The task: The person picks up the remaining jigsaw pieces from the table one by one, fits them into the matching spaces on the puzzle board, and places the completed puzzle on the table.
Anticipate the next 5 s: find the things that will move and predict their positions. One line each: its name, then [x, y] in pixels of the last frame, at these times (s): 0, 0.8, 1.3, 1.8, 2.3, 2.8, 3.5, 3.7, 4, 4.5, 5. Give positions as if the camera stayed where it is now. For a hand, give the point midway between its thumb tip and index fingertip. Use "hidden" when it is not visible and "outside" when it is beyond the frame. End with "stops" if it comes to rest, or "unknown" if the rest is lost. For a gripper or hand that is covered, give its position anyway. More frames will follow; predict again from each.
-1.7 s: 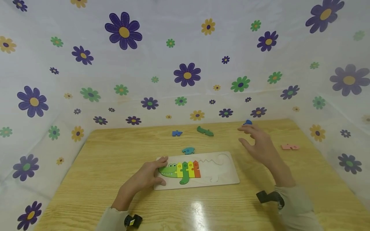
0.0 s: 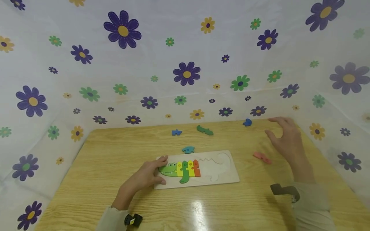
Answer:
right hand: [266, 126] [277, 126] [279, 128] [282, 131] [287, 133] [286, 137] [283, 141] [283, 142] [283, 142] [285, 144] [282, 142]

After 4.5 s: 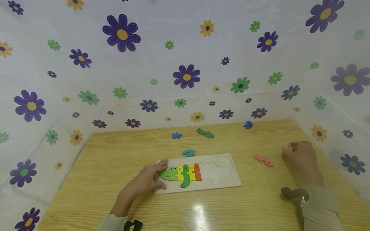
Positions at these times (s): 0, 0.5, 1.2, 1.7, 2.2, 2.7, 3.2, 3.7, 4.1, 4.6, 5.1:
light pink puzzle piece: [288, 149] [288, 146] [290, 141] [291, 138] [291, 135] [290, 133] [289, 131] [289, 130] [287, 129] [284, 129] [280, 130]
right hand: [286, 146] [284, 144] [286, 138] [287, 136] [288, 133] [285, 131] [285, 129] [284, 128] [283, 128] [279, 128] [275, 128]

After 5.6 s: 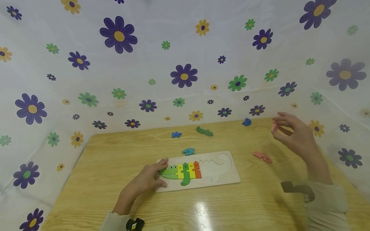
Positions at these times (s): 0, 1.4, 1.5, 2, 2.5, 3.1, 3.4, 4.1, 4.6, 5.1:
light pink puzzle piece: [275, 128] [264, 133] [263, 133] [260, 134] [258, 135] [255, 136] [254, 136] [247, 137] [244, 138] [240, 140]
right hand: [271, 126] [259, 132] [258, 133] [256, 134] [254, 135] [252, 135] [250, 136] [244, 138] [241, 139] [238, 141]

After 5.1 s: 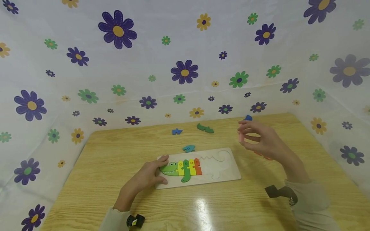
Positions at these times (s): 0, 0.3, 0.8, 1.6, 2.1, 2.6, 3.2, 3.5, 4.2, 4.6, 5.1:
light pink puzzle piece: [241, 137] [239, 138] [236, 140] [229, 145] [226, 147] [223, 150] [221, 151] [220, 153] [217, 156] stops
right hand: [239, 138] [236, 139] [235, 141] [227, 146] [225, 147] [222, 149] [219, 151] [219, 152] [215, 154] stops

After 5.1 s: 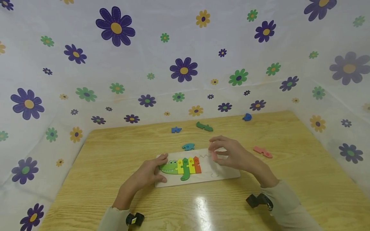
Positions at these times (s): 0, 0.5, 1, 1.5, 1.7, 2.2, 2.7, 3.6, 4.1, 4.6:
light pink puzzle piece: [214, 155] [212, 158] [210, 160] [208, 162] [207, 163] [206, 164] [204, 165] stops
right hand: [212, 154] [210, 157] [209, 159] [207, 160] [206, 161] [204, 163] [202, 164] stops

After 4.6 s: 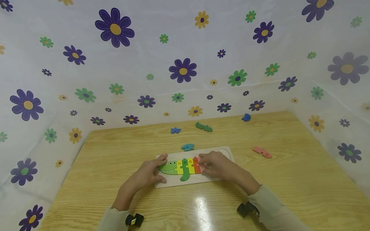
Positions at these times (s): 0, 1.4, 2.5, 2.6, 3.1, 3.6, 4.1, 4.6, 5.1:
salmon pink puzzle piece: [262, 152] [262, 152] [262, 152] [262, 152] [262, 152] [262, 152] [262, 152] [257, 152] [255, 151]
right hand: [200, 166] [214, 150] [235, 140] [237, 138] [246, 136] [252, 139] [253, 146] [255, 150] [251, 148]

